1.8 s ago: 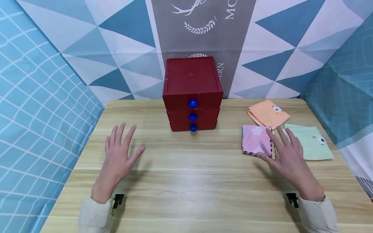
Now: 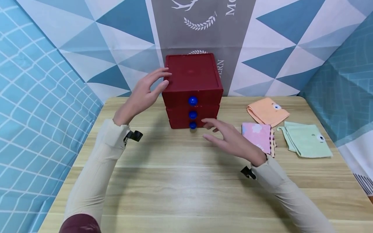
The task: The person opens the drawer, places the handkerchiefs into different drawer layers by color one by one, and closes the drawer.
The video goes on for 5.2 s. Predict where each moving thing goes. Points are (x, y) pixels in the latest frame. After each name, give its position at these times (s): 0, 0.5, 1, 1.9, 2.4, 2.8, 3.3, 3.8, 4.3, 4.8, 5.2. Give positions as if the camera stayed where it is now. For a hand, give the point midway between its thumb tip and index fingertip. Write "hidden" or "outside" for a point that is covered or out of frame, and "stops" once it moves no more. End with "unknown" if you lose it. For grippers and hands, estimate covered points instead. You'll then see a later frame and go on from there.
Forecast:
red top drawer with blue knob: (192, 98) (192, 98) (192, 99) (192, 100) (193, 104) (193, 106) (194, 108) (194, 111) (195, 114) (195, 118) (195, 120)
right hand: (200, 129) (193, 112) (187, 104) (187, 104) (188, 110) (189, 113) (189, 118) (190, 123) (190, 129) (190, 141) (190, 147)

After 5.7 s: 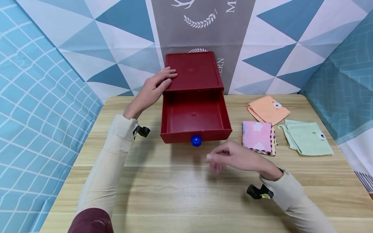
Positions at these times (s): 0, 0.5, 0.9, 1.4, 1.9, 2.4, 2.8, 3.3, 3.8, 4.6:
pink patterned handkerchief: (258, 137) (258, 137) (258, 137) (258, 137) (258, 139) (256, 140) (258, 137) (256, 134) (251, 132) (241, 128)
right hand: (205, 163) (233, 155) (246, 131) (262, 124) (264, 131) (266, 135) (268, 130) (268, 123) (267, 121) (269, 119)

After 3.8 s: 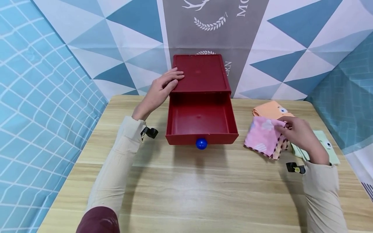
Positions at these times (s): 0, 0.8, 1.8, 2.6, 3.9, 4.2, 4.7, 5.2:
pink patterned handkerchief: (266, 137) (267, 134) (271, 121) (278, 95) (214, 103) (205, 112) (200, 117) (199, 116)
right hand: (274, 126) (277, 124) (287, 113) (300, 90) (230, 95) (218, 103) (210, 107) (204, 105)

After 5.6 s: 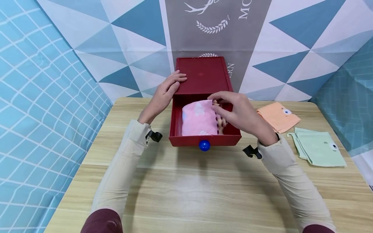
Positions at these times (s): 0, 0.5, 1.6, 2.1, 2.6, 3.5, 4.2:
red top drawer with blue knob: (204, 137) (204, 137) (204, 137) (205, 136) (204, 134) (205, 119) (204, 110)
right hand: (207, 105) (219, 118) (194, 158) (192, 151) (192, 149) (193, 133) (192, 123)

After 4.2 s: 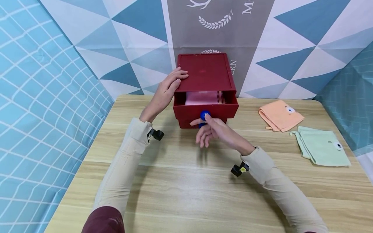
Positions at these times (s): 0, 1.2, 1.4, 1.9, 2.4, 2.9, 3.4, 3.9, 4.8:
red top drawer with blue knob: (206, 108) (205, 104) (205, 102) (205, 99) stops
red middle drawer with blue knob: (194, 124) (194, 124) (194, 124) (194, 124) (194, 124) (204, 113) (203, 115) (204, 118) (206, 123)
right hand: (194, 121) (194, 114) (194, 112) (194, 106) (195, 113) (196, 118) (195, 121) (197, 126) (199, 138)

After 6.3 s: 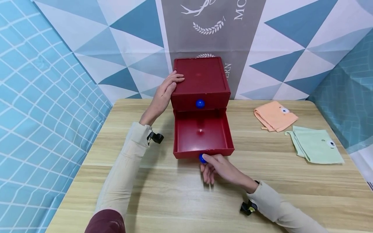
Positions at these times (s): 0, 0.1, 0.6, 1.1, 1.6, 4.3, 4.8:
right hand: (199, 165) (199, 165) (200, 168) (234, 174) (259, 145) (329, 145) (337, 137)

